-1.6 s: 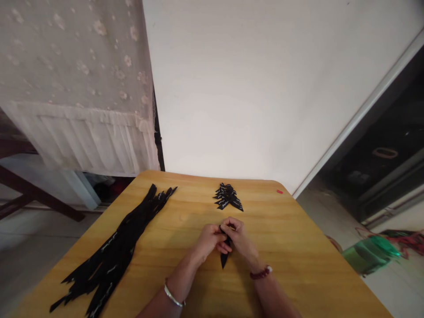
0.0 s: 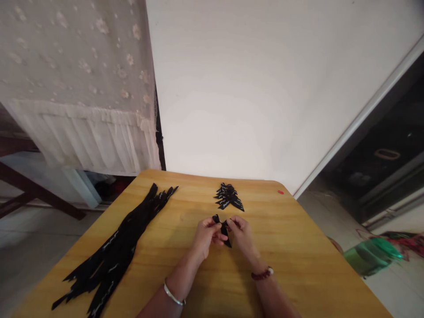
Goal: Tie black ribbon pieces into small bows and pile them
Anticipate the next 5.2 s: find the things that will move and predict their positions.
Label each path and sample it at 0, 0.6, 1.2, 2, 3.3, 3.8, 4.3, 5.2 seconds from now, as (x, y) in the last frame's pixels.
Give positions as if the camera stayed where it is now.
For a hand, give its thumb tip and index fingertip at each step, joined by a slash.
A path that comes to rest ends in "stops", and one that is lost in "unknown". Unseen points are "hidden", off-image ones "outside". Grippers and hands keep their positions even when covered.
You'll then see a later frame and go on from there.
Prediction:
left hand: (223, 224)/(223, 223) (222, 223)/(222, 223) (221, 218)/(221, 223) (218, 217)/(218, 221) (226, 226)/(222, 226) (219, 218)/(215, 224) (214, 214)/(212, 221) (221, 221)/(219, 223)

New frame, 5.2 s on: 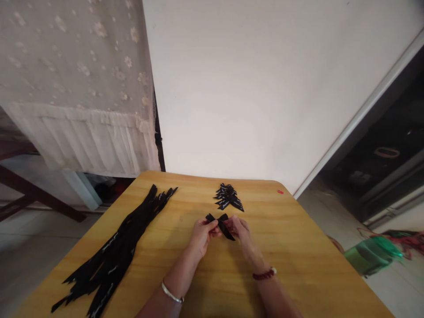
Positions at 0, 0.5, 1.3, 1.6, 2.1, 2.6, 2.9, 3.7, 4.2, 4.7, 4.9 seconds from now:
left hand: (221, 221)/(218, 224) (216, 218)/(213, 218) (212, 216)/(211, 216) (213, 216)/(212, 216) (220, 221)/(219, 220) (222, 223)/(220, 221) (223, 224)/(221, 222) (218, 217)/(218, 223) (217, 215)/(220, 222) (224, 225)/(222, 225) (224, 225)/(222, 227)
right hand: (233, 215)/(224, 223) (224, 227)/(225, 231) (243, 212)/(233, 215) (245, 211)/(235, 213) (233, 215)/(224, 220) (226, 221)/(227, 227) stops

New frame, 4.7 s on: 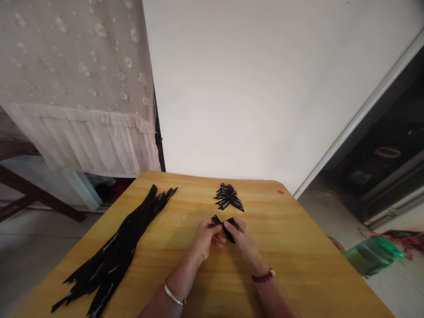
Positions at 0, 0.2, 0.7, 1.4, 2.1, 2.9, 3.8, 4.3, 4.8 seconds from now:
black ribbon bow: (223, 224) (225, 225) (230, 219) (224, 224) (219, 221) (223, 227) (221, 228) (228, 220) (223, 219)
left hand: (224, 225)/(222, 225) (224, 226)/(223, 227) (220, 222)/(219, 223) (226, 226)/(223, 227) (220, 221)/(219, 218) (225, 226)/(224, 223) (218, 217)/(219, 222) (226, 226)/(227, 219) (224, 222)/(225, 221)

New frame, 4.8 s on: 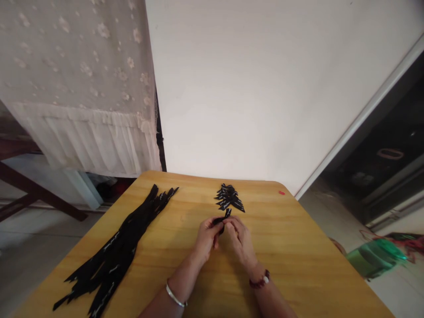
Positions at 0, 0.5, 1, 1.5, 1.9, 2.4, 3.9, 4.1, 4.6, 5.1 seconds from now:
black ribbon bow: (224, 219) (225, 222) (225, 225) (225, 223) (222, 223) (220, 222) (224, 228) (224, 228) (224, 224) (227, 225)
left hand: (225, 222)/(226, 221) (223, 221)/(222, 225) (219, 218)/(218, 224) (226, 228)/(223, 225) (223, 223)/(220, 225) (221, 222)/(216, 224) (224, 226)/(224, 226) (224, 226)/(224, 226) (225, 227)/(222, 223) (225, 224)/(221, 223)
right hand: (230, 223)/(223, 225) (227, 222)/(226, 223) (227, 223)/(230, 228) (225, 223)/(227, 226) (228, 220)/(226, 227) (225, 226)/(227, 232) (228, 221)/(232, 231) (229, 221)/(233, 231) (234, 217)/(229, 224) (229, 222)/(227, 225)

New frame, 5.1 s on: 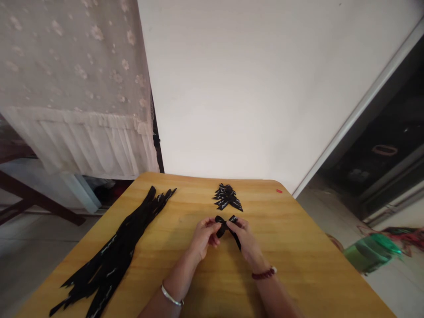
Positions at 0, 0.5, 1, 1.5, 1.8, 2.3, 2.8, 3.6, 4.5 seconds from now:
left hand: (223, 223)/(219, 223) (216, 218)/(214, 222) (223, 227)/(220, 226) (222, 225)/(220, 226) (219, 222)/(216, 224) (217, 221)/(216, 222) (221, 225)/(220, 223) (222, 224)/(221, 225) (225, 228)/(222, 226)

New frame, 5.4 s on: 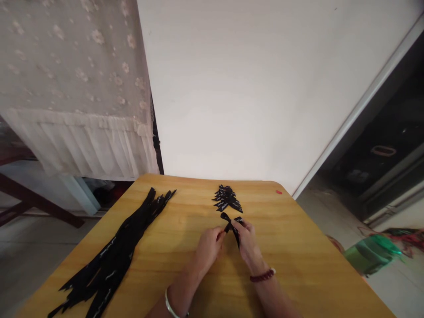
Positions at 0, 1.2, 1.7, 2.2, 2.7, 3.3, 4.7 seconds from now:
black ribbon bow: (231, 223) (219, 223) (218, 221) (225, 232) (225, 235) (222, 228) (224, 229)
left hand: (225, 232)/(227, 241) (219, 223)/(217, 226) (218, 223)/(217, 222) (228, 233)/(231, 231) (232, 238)/(232, 238) (222, 226)/(221, 225) (224, 229)/(221, 230)
right hand: (233, 219)/(232, 224) (221, 226)/(223, 230) (225, 224)/(224, 226) (221, 229)/(222, 225) (222, 226)/(224, 231) (226, 220)/(227, 229) (226, 221)/(231, 232)

